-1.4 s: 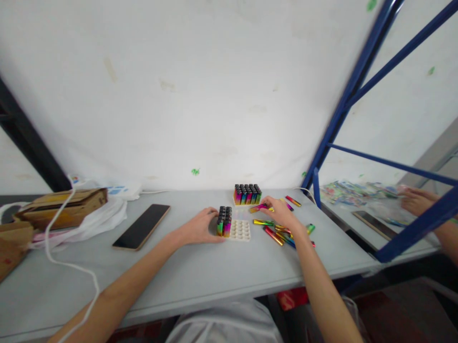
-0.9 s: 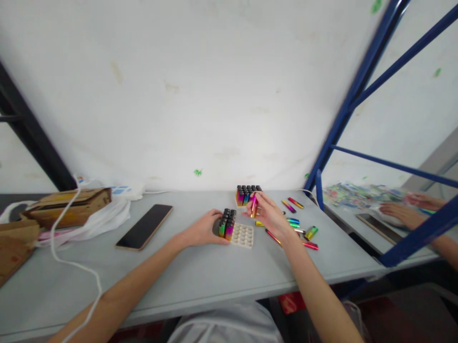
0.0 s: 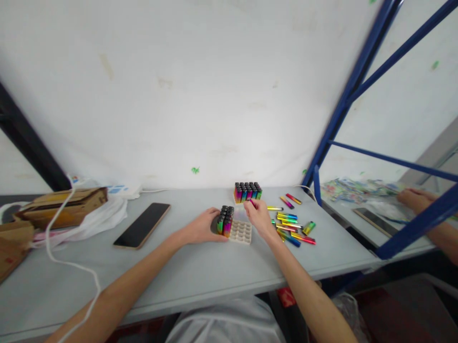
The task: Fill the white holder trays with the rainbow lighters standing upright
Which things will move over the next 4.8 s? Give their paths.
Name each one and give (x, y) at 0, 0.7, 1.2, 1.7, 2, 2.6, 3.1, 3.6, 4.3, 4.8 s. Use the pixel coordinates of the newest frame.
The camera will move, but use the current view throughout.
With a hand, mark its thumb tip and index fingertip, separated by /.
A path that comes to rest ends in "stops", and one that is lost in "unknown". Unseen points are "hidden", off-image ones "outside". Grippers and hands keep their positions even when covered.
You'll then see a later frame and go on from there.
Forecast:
pink and gold lighter: (254, 204) (240, 213) (237, 215) stops
yellow-gold lighter: (275, 209) (275, 209) (275, 209) (271, 207) (272, 202) (261, 201) (261, 207) (259, 204) (249, 210) (242, 214)
right hand: (244, 201)/(249, 212) (236, 208)/(244, 217) (238, 221)/(240, 223) (272, 212)/(266, 206) (268, 203)/(265, 200) (254, 198)/(258, 198) (256, 192)/(263, 209) (257, 190)/(257, 209) unknown

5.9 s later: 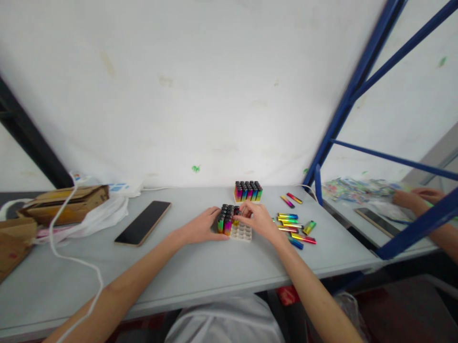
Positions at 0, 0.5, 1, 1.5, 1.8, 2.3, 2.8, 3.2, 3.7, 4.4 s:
blue and gold lighter: (288, 216) (288, 216) (288, 209) (266, 191) (255, 198) (259, 202) (255, 205) (242, 215) (237, 221) (236, 221)
right hand: (232, 218)/(238, 214) (282, 210)/(277, 208) (290, 210)/(288, 209) (269, 183)/(266, 189) (252, 190)/(249, 192) (248, 195)/(255, 209) (246, 195)/(246, 205) (236, 209)/(242, 217) (234, 221)/(235, 218) (250, 209)/(253, 207)

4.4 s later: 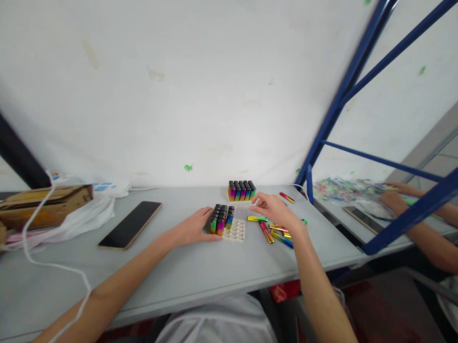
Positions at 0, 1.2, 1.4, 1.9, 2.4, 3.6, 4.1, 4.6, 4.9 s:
green and gold lighter: hidden (257, 193) (254, 195) (252, 203) hidden (230, 223) stops
green and gold lighter: (258, 218) (258, 218) (258, 218) (258, 218) (258, 218) (258, 218) (255, 218) (257, 201) (255, 200)
right hand: (244, 209)/(247, 207) (254, 194)/(256, 191) (251, 189)/(249, 193) (242, 192)/(248, 208) unknown

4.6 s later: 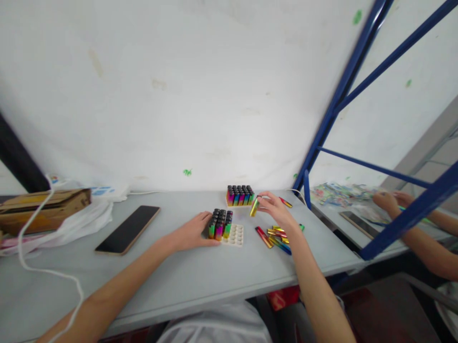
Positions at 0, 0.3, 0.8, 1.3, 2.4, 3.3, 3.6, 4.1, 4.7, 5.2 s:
green and gold lighter: (255, 206) (253, 205) (249, 207) (242, 203) (225, 232) stops
red and gold lighter: (294, 243) (294, 243) (294, 243) (294, 243) (294, 243) (294, 243) (294, 243) (294, 243) (294, 243) (273, 227)
green rainbow lighter: (298, 232) (298, 232) (298, 232) (298, 232) (298, 232) (298, 232) (298, 232) (291, 226) (285, 221) hidden
magenta rainbow lighter: (278, 206) (278, 206) (278, 206) (278, 206) (278, 206) (271, 210) (267, 221) (258, 215) stops
red rainbow lighter: (286, 202) (286, 202) (286, 202) (286, 202) (286, 202) (273, 207) (267, 215) (261, 210) stops
gold metallic lighter: (279, 234) (279, 234) (279, 234) (279, 234) (279, 234) (279, 234) (279, 234) (269, 226) stops
right hand: (256, 200)/(257, 200) (251, 193)/(250, 194) (238, 200)/(246, 215) (237, 201)/(235, 208) (227, 230)/(224, 226) (271, 211)/(268, 210) (275, 216)/(270, 214) (264, 233)/(265, 216) (285, 225)/(284, 223) (280, 233)/(280, 229)

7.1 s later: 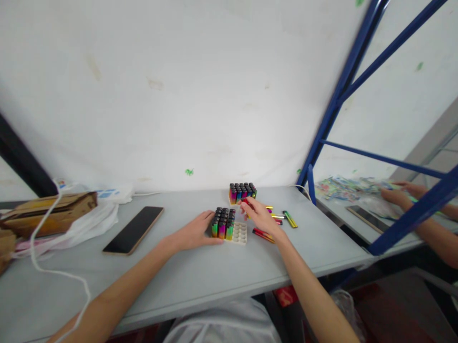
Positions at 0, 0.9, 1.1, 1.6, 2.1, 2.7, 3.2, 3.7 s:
red and gold lighter: (245, 205) (239, 218) (239, 218) (239, 218) (239, 218) (239, 218) (239, 218) hidden
blue rainbow lighter: (269, 230) (269, 230) (269, 230) (268, 228) (261, 218) (251, 206) (249, 205) (238, 218)
right hand: (240, 204)/(243, 212) (251, 222)/(251, 220) (266, 221)/(268, 221) (266, 230)/(269, 229) unknown

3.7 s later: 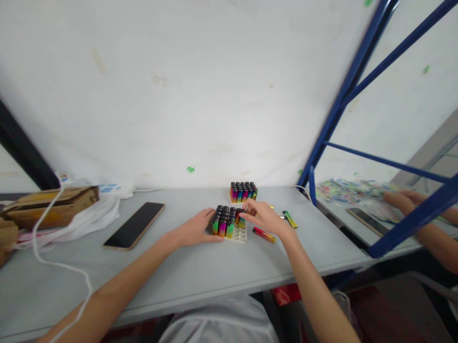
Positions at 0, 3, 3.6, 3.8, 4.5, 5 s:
green rainbow lighter: (290, 219) (256, 202) (240, 217) (238, 224) stops
right hand: (240, 215)/(244, 214) (245, 198)/(250, 210) (238, 215)/(240, 217) (238, 218)/(238, 216) (249, 210)/(250, 212) (275, 207)/(272, 203)

